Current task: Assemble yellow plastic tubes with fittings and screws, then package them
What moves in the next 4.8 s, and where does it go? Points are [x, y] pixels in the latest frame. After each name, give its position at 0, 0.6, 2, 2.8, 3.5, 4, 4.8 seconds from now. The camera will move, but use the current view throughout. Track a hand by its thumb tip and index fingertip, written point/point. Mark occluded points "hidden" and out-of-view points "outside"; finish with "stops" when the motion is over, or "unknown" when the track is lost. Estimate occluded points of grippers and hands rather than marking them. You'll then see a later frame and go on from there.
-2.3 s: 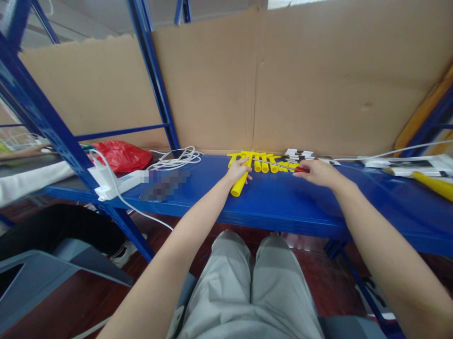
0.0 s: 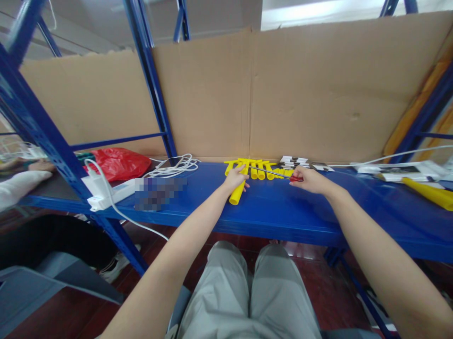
right hand: [290, 182]/[294, 179] [290, 182]/[297, 179] [288, 184]/[295, 181] [286, 183]/[293, 185] [285, 186]/[294, 188] [292, 187]/[297, 187] [288, 191]/[293, 191]

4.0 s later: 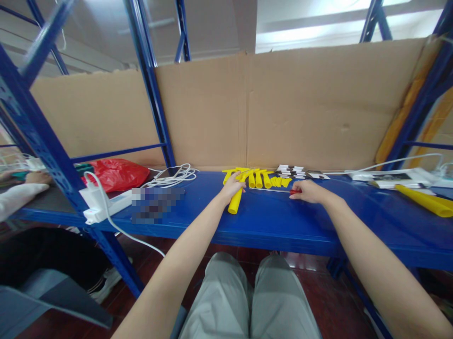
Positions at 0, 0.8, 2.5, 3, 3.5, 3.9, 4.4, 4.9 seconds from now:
red-handled screwdriver: [289, 192] [289, 194] [314, 195] stops
black and white packaging card: hidden hidden hidden hidden [287, 160] [286, 150] [286, 159] [277, 159]
right hand: [289, 195]/[295, 195] [285, 199]/[290, 199] [305, 168]/[310, 169] unknown

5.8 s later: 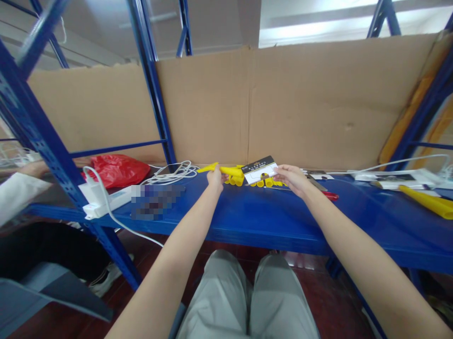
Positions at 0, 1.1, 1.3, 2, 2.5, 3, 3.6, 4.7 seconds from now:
yellow T-shaped scraper handle: [228, 171] [254, 178] [257, 180] [258, 185] [264, 192] [272, 194] [270, 194] [264, 191]
black and white packaging card: [260, 169] [254, 170] [253, 171] [251, 174] [254, 174] [257, 172] [256, 170] [245, 175]
left hand: [218, 165]/[220, 165] [236, 168]/[240, 168] [241, 169]/[245, 167] [237, 166]/[242, 165] [239, 167]/[247, 169] [241, 164]/[253, 170] [252, 173]/[251, 172] [240, 175]/[240, 168]
right hand: [270, 169]/[273, 171] [262, 172]/[267, 173] [262, 172]/[267, 174] [262, 172]/[266, 174] [265, 171]/[269, 172] [265, 173]/[269, 171] [266, 174]/[268, 170] [258, 191]/[252, 176]

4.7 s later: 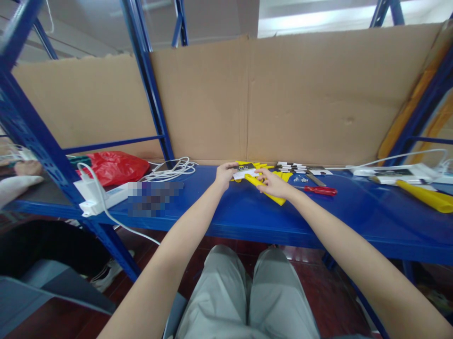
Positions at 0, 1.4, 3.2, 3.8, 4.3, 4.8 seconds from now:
yellow T-shaped scraper handle: [263, 187] [323, 152] hidden hidden [411, 192] [411, 192]
black and white packaging card: [243, 171] [313, 145] hidden hidden [386, 176] [386, 176]
left hand: [238, 171]/[239, 164] [238, 165]/[238, 165] [236, 176]/[243, 172] [230, 172]/[235, 169] [229, 177]/[227, 171] [237, 175]/[240, 175]
right hand: [257, 186]/[251, 172] [322, 155]/[314, 151] unknown

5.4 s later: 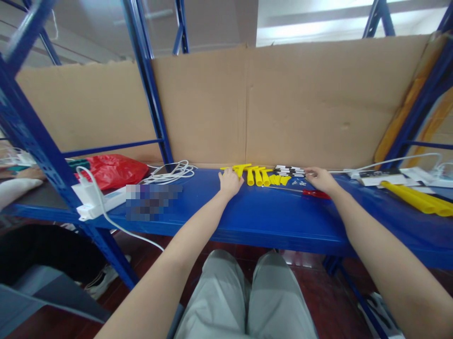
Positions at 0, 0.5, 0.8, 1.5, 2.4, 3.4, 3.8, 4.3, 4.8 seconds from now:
yellow T-shaped scraper handle: [239, 172] [245, 154] [270, 169] [273, 176] [248, 185] [245, 184] [245, 185] [248, 187] [249, 186]
flat metal blade: hidden hidden hidden hidden hidden [313, 182] [312, 181] [269, 168] [265, 178]
left hand: [240, 177]/[238, 174] [233, 161]/[234, 160] [255, 173]/[256, 170] [258, 191]/[256, 186] [249, 189]/[258, 179] [246, 187]/[254, 180] [247, 187]/[255, 181] [250, 189]/[258, 182] [251, 188]/[261, 181]
right hand: [305, 175]/[300, 172] [300, 169]/[298, 169] [292, 166]/[287, 170] [293, 167]/[291, 168] [289, 179]/[289, 183] [312, 185]/[319, 187] [309, 182]/[318, 185] [278, 174]/[281, 176] [266, 186]/[269, 190]

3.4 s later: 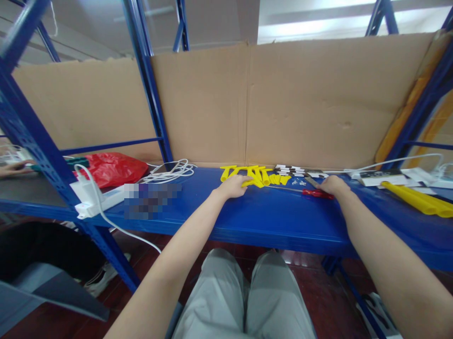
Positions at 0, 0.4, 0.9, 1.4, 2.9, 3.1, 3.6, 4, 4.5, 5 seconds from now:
flat metal blade: [313, 182] [312, 181] [269, 167] [265, 177] [266, 180] [265, 181] [266, 185] [272, 185] [267, 183] [267, 184]
left hand: [246, 186]/[254, 179] [246, 187]/[255, 180] [250, 188]/[258, 181] [251, 187]/[260, 181] [255, 187]/[265, 181] [257, 188]/[265, 183] [256, 190]/[265, 186] [261, 190]/[270, 183] [259, 188]/[264, 181] [258, 189]/[263, 183]
right hand: [312, 185]/[319, 187] [309, 182]/[318, 185] [278, 173]/[281, 176] [266, 186]/[269, 189] [261, 190]/[267, 190] [261, 193]/[265, 193] [265, 181]/[268, 184] [267, 177]/[273, 180] [288, 174]/[286, 178] [283, 182]/[282, 180]

